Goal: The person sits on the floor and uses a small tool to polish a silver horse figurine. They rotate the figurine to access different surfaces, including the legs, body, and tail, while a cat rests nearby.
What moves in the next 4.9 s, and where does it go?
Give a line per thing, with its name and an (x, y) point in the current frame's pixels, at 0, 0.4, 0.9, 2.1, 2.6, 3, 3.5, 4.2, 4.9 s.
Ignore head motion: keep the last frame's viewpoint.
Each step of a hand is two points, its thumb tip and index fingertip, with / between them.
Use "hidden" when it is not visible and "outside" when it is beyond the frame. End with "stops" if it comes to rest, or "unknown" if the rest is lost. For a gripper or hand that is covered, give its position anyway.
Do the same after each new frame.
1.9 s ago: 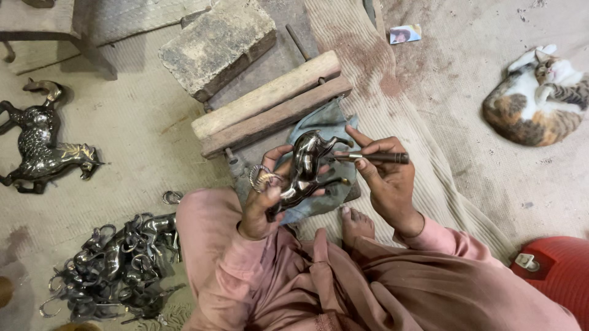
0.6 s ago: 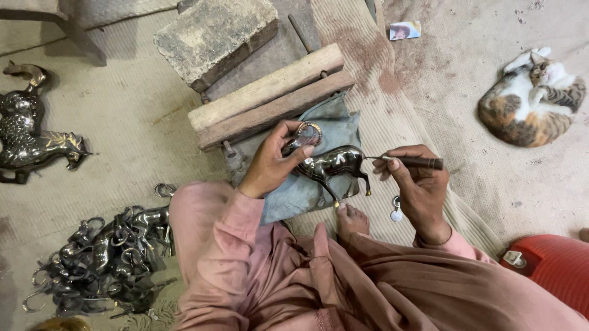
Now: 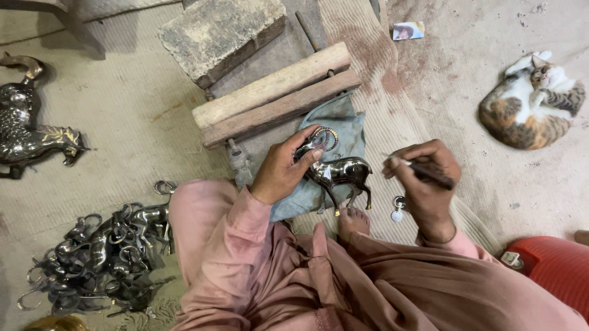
small dark-handled engraving tool: (425, 173) (368, 187) (367, 180) (362, 180) (363, 179) (361, 183) (368, 184) (365, 182) (372, 178)
right hand: (395, 158)/(402, 159) (345, 182)/(353, 182) (344, 174)/(351, 174) (338, 173)/(343, 170) (341, 172)/(343, 170) (337, 178)/(340, 174) (344, 177)/(345, 174) (340, 175)/(344, 171) (351, 175)/(351, 169)

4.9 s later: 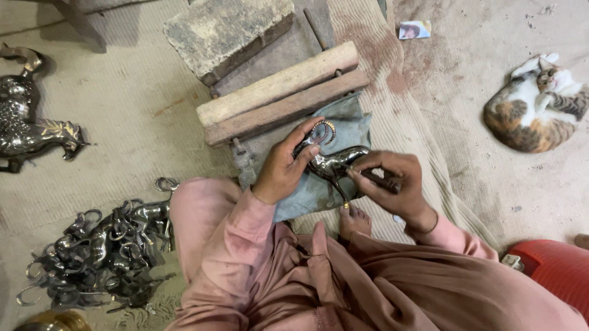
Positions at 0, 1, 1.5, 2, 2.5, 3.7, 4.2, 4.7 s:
small dark metal horned animal figurine: (333, 164) (331, 169) (331, 169) (336, 167) (339, 153) (332, 154) stops
small dark-handled engraving tool: (376, 179) (370, 172) (369, 175) (399, 167) (399, 140) (370, 173) (370, 175) (365, 163)
left hand: (317, 148)/(320, 119) (321, 152)/(326, 123) (321, 151)/(325, 123) (322, 146)/(325, 122) (314, 149)/(307, 128) (322, 166)/(315, 150) (323, 165)/(315, 152) (321, 163)/(311, 150)
right hand: (355, 175)/(355, 170) (349, 177)/(349, 173) (348, 182)/(348, 177) (375, 159)/(378, 158) (378, 135)/(381, 131) (350, 163)/(356, 162) (348, 167)/(350, 164) (345, 162)/(347, 158)

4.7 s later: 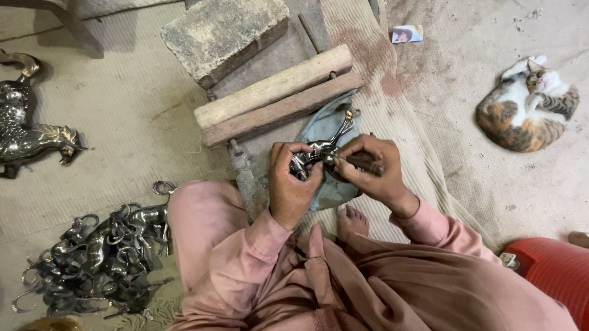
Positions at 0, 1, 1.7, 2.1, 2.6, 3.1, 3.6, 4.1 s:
left hand: (317, 165)/(308, 151) (315, 163)/(308, 152) (316, 162)/(308, 151) (316, 163)/(309, 152) (312, 158)/(303, 156) (308, 159)/(302, 158) stops

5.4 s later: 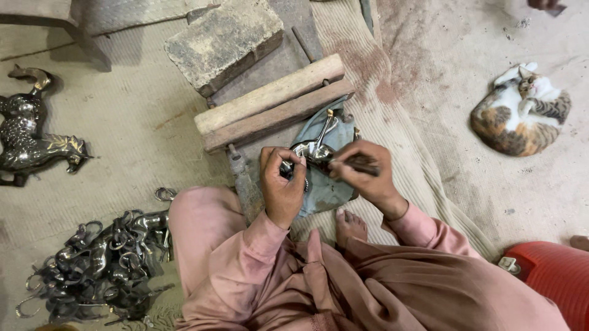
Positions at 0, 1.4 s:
small dark metal horned animal figurine: (319, 155) (333, 168)
small dark-handled engraving tool: (359, 166) (404, 181)
left hand: (301, 162)/(296, 163) (302, 174)/(302, 173)
right hand: (338, 166)/(339, 164) (364, 193)/(374, 158)

